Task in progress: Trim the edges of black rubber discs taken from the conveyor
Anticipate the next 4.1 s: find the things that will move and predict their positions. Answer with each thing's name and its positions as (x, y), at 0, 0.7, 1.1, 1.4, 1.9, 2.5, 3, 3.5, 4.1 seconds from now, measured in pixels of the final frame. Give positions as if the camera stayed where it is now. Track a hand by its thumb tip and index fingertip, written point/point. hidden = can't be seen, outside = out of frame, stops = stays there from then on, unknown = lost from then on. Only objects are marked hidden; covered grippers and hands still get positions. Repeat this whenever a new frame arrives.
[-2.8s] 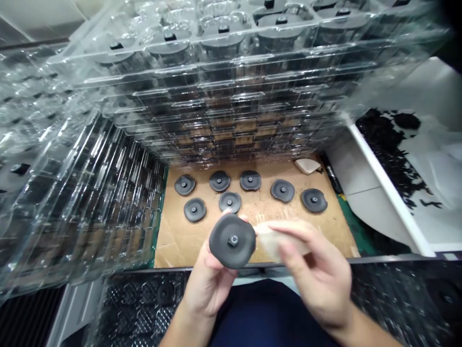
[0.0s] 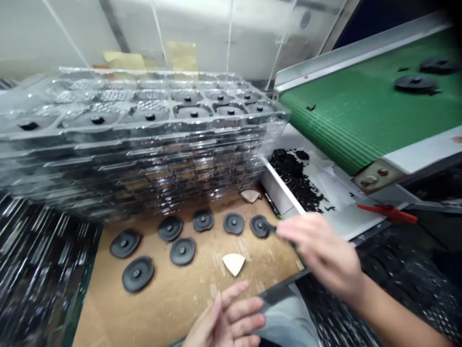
black rubber disc: (273, 229) (187, 310) (191, 288) (195, 297) (204, 321) (198, 294) (195, 298) (188, 319) (214, 315)
cream triangular sponge: (234, 263) (228, 270) (176, 305) (199, 287) (227, 265) (233, 261) (231, 264) (188, 310) (228, 293)
left hand: (223, 293)/(249, 285) (169, 327)/(183, 280) (188, 309)/(194, 275) (200, 311)/(202, 283) (189, 332)/(207, 286) (182, 300)/(195, 283) (185, 300)/(187, 273) (196, 314)/(188, 273) (210, 319)/(204, 279)
right hand: (299, 245)/(280, 232) (229, 274)/(226, 263) (196, 301)/(180, 295) (193, 311)/(175, 311) (228, 263)/(216, 264) (234, 268)/(229, 257) (236, 262)/(228, 255) (192, 325)/(174, 325) (236, 300)/(219, 302)

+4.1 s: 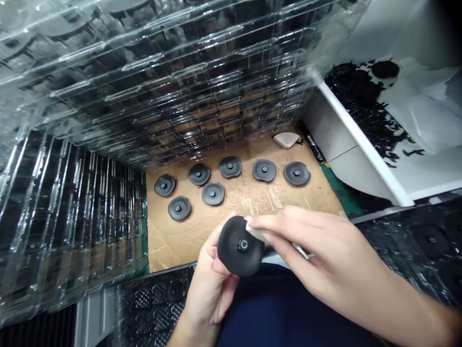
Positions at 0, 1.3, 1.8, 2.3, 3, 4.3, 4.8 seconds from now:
black rubber disc: (241, 246) (244, 277) (233, 255) (224, 236) (224, 224) (221, 247) (217, 246)
cream triangular sponge: (256, 230) hidden (228, 223) (202, 216) (201, 232) (252, 220) (241, 230)
left hand: (237, 249)/(230, 216) (236, 246)/(245, 236) unknown
right hand: (266, 237)/(246, 237) (238, 252)/(231, 251) (247, 224)/(223, 228) (227, 220)/(205, 222) (233, 243)/(213, 235) (261, 217)/(247, 216) (229, 225)/(214, 233)

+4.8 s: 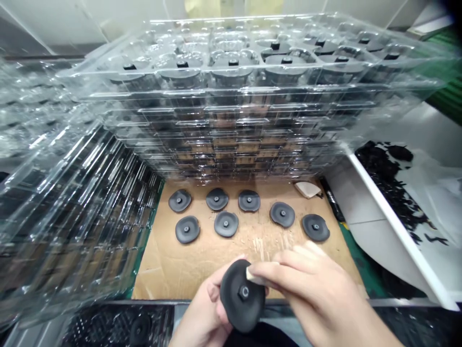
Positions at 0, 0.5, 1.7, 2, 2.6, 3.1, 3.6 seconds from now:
black rubber disc: (243, 294) (243, 282) (255, 334) (258, 345) (251, 324) outside outside
cream triangular sponge: (254, 274) (274, 306) (238, 302) (277, 231) (261, 256) stops
left hand: (239, 300)/(250, 261) (240, 298)/(244, 248) unknown
right hand: (263, 273)/(240, 275) (279, 302)/(262, 289) (254, 325)/(237, 326) (276, 240)/(262, 236) (279, 269)/(268, 264) outside (227, 332)/(227, 318)

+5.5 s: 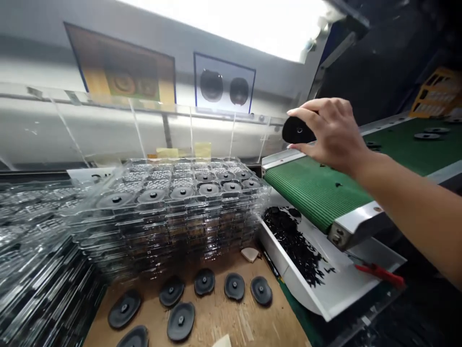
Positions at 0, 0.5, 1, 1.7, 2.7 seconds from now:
black rubber disc: (298, 131) (255, 186) outside outside outside
cream triangular sponge: (222, 342) (222, 342) (222, 342) (213, 339) (217, 336)
right hand: (287, 145)/(292, 111) (253, 217)/(226, 170) outside outside/(206, 342) (216, 345)/(209, 330)

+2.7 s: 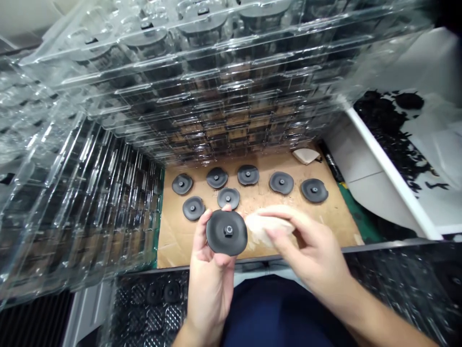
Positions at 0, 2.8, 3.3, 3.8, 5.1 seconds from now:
black rubber disc: (227, 232) hidden hidden (252, 255) hidden
cream triangular sponge: (266, 228) (250, 285) (242, 335) (265, 225) (220, 247)
right hand: (264, 234)/(254, 220) (273, 300)/(248, 305) (265, 331)/(254, 328) (271, 235)/(249, 237) (251, 271)/(226, 256)

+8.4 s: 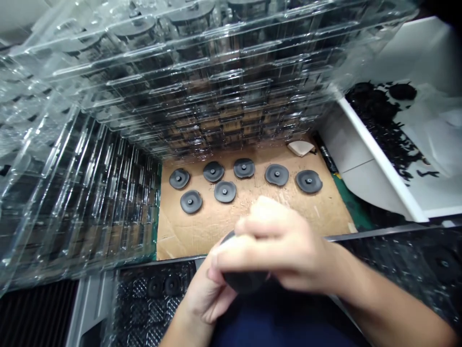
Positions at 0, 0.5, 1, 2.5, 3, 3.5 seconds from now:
black rubber disc: (242, 268) (240, 254) hidden hidden (254, 274) (248, 280)
cream triangular sponge: (243, 221) (264, 219) hidden (237, 287) (266, 221) hidden
left hand: (233, 256)/(247, 229) (220, 265)/(244, 231) unknown
right hand: (246, 238)/(225, 243) (267, 220)/(255, 215) (254, 249)/(224, 249) (241, 288)/(222, 301) (272, 224)/(259, 220) (252, 247)/(227, 255)

